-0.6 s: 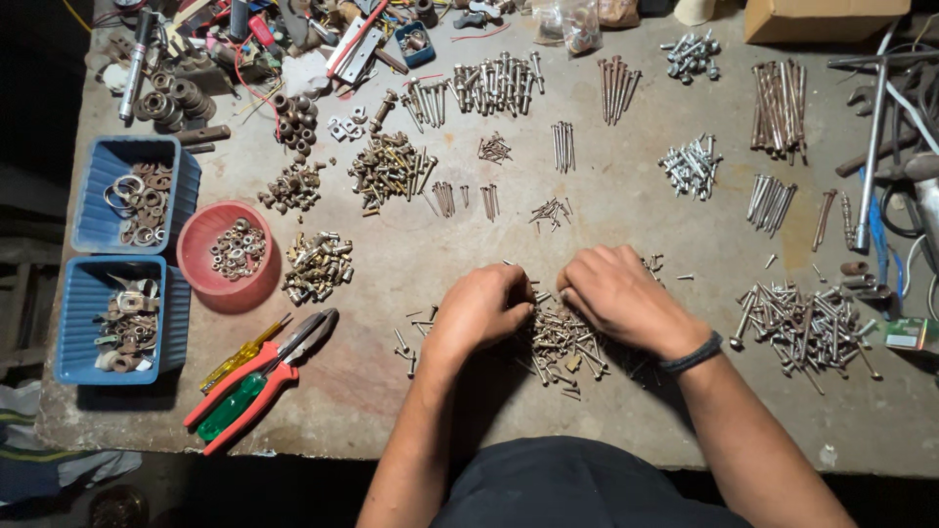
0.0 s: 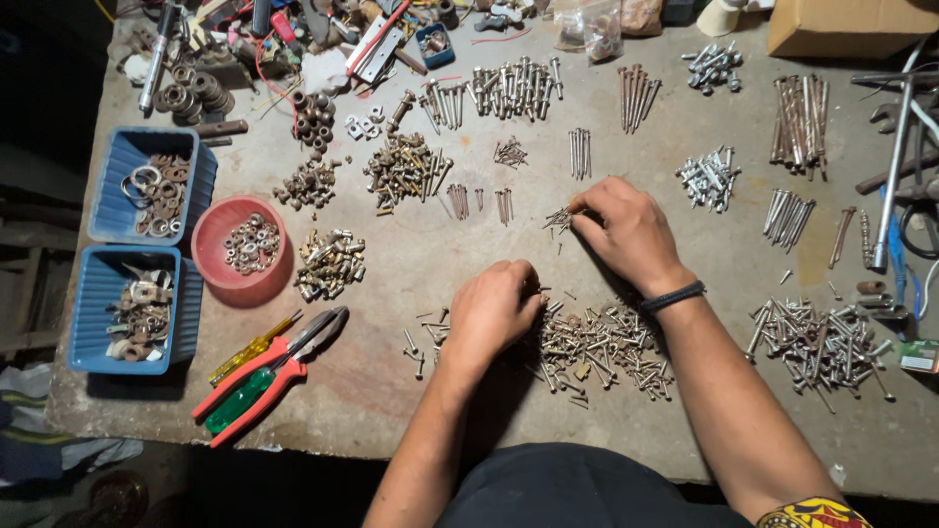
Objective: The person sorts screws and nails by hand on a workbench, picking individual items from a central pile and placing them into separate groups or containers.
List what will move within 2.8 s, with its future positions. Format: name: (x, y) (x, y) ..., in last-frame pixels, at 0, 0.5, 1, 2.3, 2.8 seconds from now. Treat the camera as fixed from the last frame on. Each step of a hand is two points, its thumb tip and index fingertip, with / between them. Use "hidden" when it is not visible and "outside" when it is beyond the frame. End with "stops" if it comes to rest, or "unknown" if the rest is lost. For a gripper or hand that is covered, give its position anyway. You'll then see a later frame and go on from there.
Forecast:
left hand: (540, 299)/(528, 285) (531, 298)/(521, 290) (529, 298)/(515, 291) (509, 296)/(524, 284) (517, 308)/(523, 289)
right hand: (576, 221)/(580, 208) (579, 299)/(579, 286) (590, 299)/(593, 287) (554, 337)/(554, 320) (594, 328)/(584, 311)

